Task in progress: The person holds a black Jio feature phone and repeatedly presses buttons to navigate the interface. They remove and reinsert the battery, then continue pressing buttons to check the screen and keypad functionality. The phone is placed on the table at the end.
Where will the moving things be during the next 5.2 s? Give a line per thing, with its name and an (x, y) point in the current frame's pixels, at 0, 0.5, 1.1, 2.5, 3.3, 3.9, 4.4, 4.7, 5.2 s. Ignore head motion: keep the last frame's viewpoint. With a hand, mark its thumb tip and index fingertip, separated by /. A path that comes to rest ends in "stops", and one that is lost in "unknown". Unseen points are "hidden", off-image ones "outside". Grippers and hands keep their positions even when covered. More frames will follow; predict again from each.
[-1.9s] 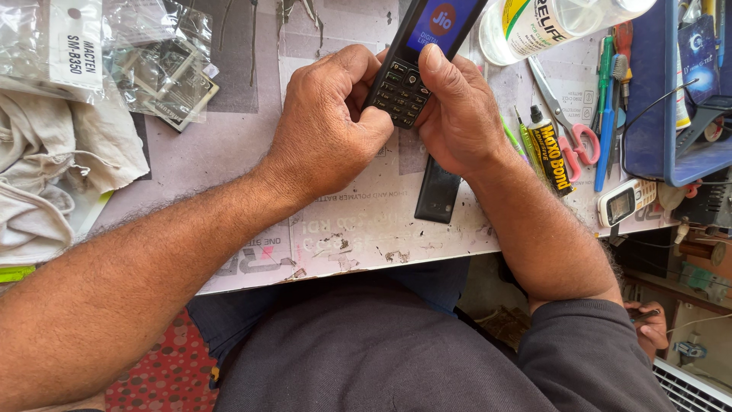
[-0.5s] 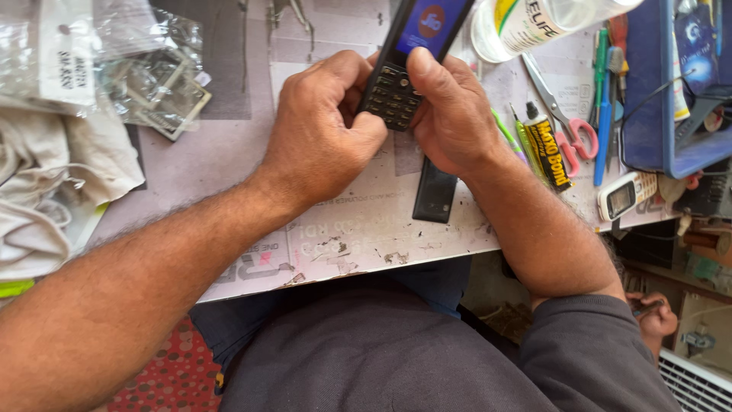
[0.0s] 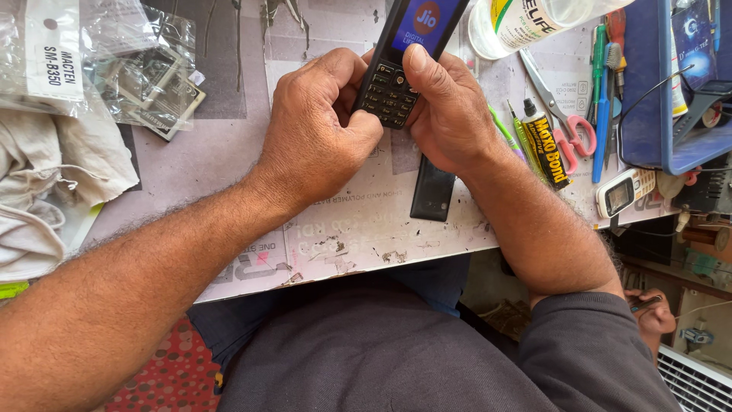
black Jio feature phone: (411, 44) (410, 44) (411, 45) (383, 39) (375, 29) (378, 0) outside (371, 3) outside
left hand: (363, 113)/(368, 100) (366, 112)/(368, 101) (365, 111)/(364, 100) (340, 113)/(353, 94) (331, 102)/(348, 79) (334, 69)/(347, 51) (333, 68)/(347, 54) (328, 78)/(343, 63) (332, 65)/(347, 51)
right hand: (421, 53)/(373, 58) (423, 53)/(372, 60) (425, 45)/(370, 58) (440, 38)/(357, 49) (502, 12)/outside (680, 312)/(684, 281) (614, 291)/(610, 266) (603, 283)/(596, 258) (607, 299)/(595, 298)

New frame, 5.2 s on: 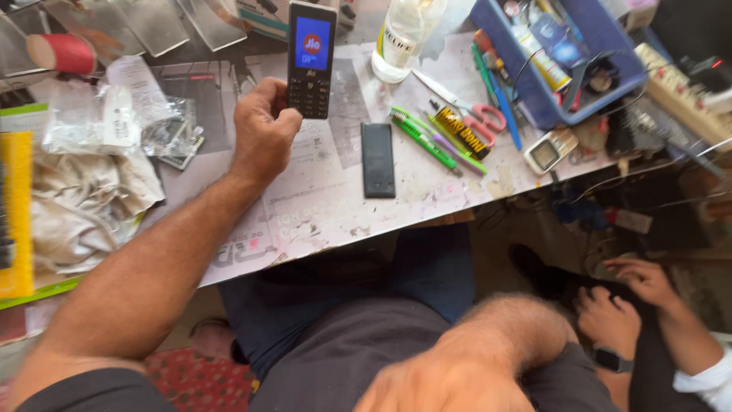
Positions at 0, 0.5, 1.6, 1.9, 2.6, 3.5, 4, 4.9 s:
black Jio feature phone: (310, 62) (305, 52) (313, 76) (313, 79) (312, 83) (309, 87) (309, 88) (315, 86)
left hand: (295, 112)/(303, 102) (295, 100)/(300, 91) (294, 133)/(303, 114) (294, 136)/(302, 117) (291, 142)/(300, 122) stops
right hand: (598, 258)/(587, 261) (538, 294)/(534, 292) (357, 70)/(300, 81) (362, 68)/(298, 91) (360, 68)/(292, 92) (351, 68)/(289, 95) (351, 69)/(288, 96) (358, 65)/(295, 93)

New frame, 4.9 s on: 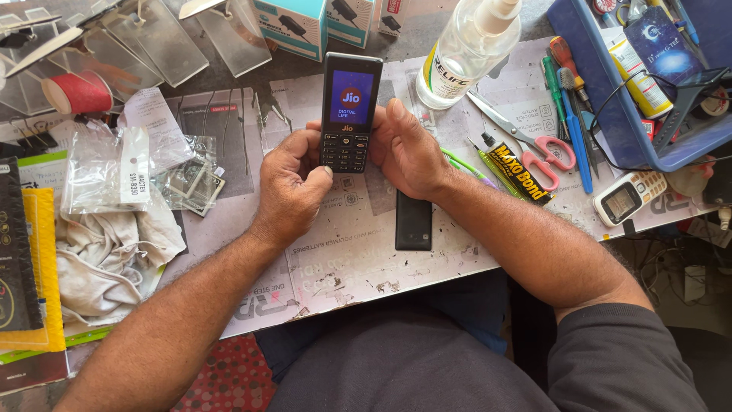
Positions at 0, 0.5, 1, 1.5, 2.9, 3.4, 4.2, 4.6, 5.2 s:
black Jio feature phone: (349, 113) (349, 113) (349, 113) (346, 115) (348, 117) (348, 118) (349, 118) (358, 99) (341, 122)
left hand: (324, 174)/(335, 151) (323, 174)/(336, 153) (322, 174)/(335, 154) (317, 171)/(328, 155) (322, 170)/(332, 153) (323, 169)/(334, 153) (322, 170)/(332, 154) (343, 174)/(324, 118) (348, 170)/(327, 110)
right hand: (400, 98)/(327, 120) (402, 100)/(327, 122) (401, 102)/(327, 123) (401, 116)/(325, 122) (401, 109)/(327, 123) (379, 123)/(331, 121) (375, 131)/(333, 124) (366, 119)/(346, 112) (359, 123)/(337, 120)

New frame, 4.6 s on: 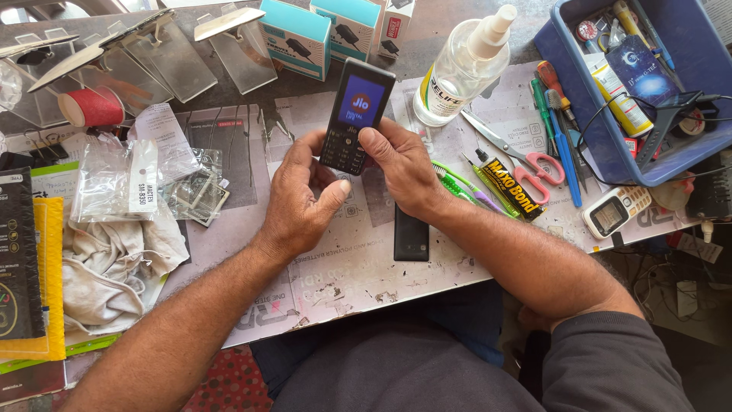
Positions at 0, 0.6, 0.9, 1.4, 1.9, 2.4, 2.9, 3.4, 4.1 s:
black Jio feature phone: (357, 117) (340, 138) (340, 139) (328, 177) (322, 165) (319, 144) (334, 153) stops
black phone battery: hidden hidden hidden (333, 188) (327, 177) (396, 124) (393, 130) (370, 149) (346, 168)
left hand: (342, 187)/(325, 134) (347, 184)/(328, 127) (339, 182)/(328, 126) (316, 178)/(356, 187) (306, 166)/(347, 171) (293, 129)/(349, 131) (301, 136)/(361, 140) (292, 140)/(363, 153) (300, 147)/(362, 169)
right hand: (365, 135)/(346, 129) (358, 139)/(337, 136) (356, 141)/(338, 135) (343, 189)/(341, 158) (339, 191)/(339, 155) (409, 115)/(410, 92) (413, 111)/(386, 102) (384, 153)/(385, 118) (355, 166)/(358, 142)

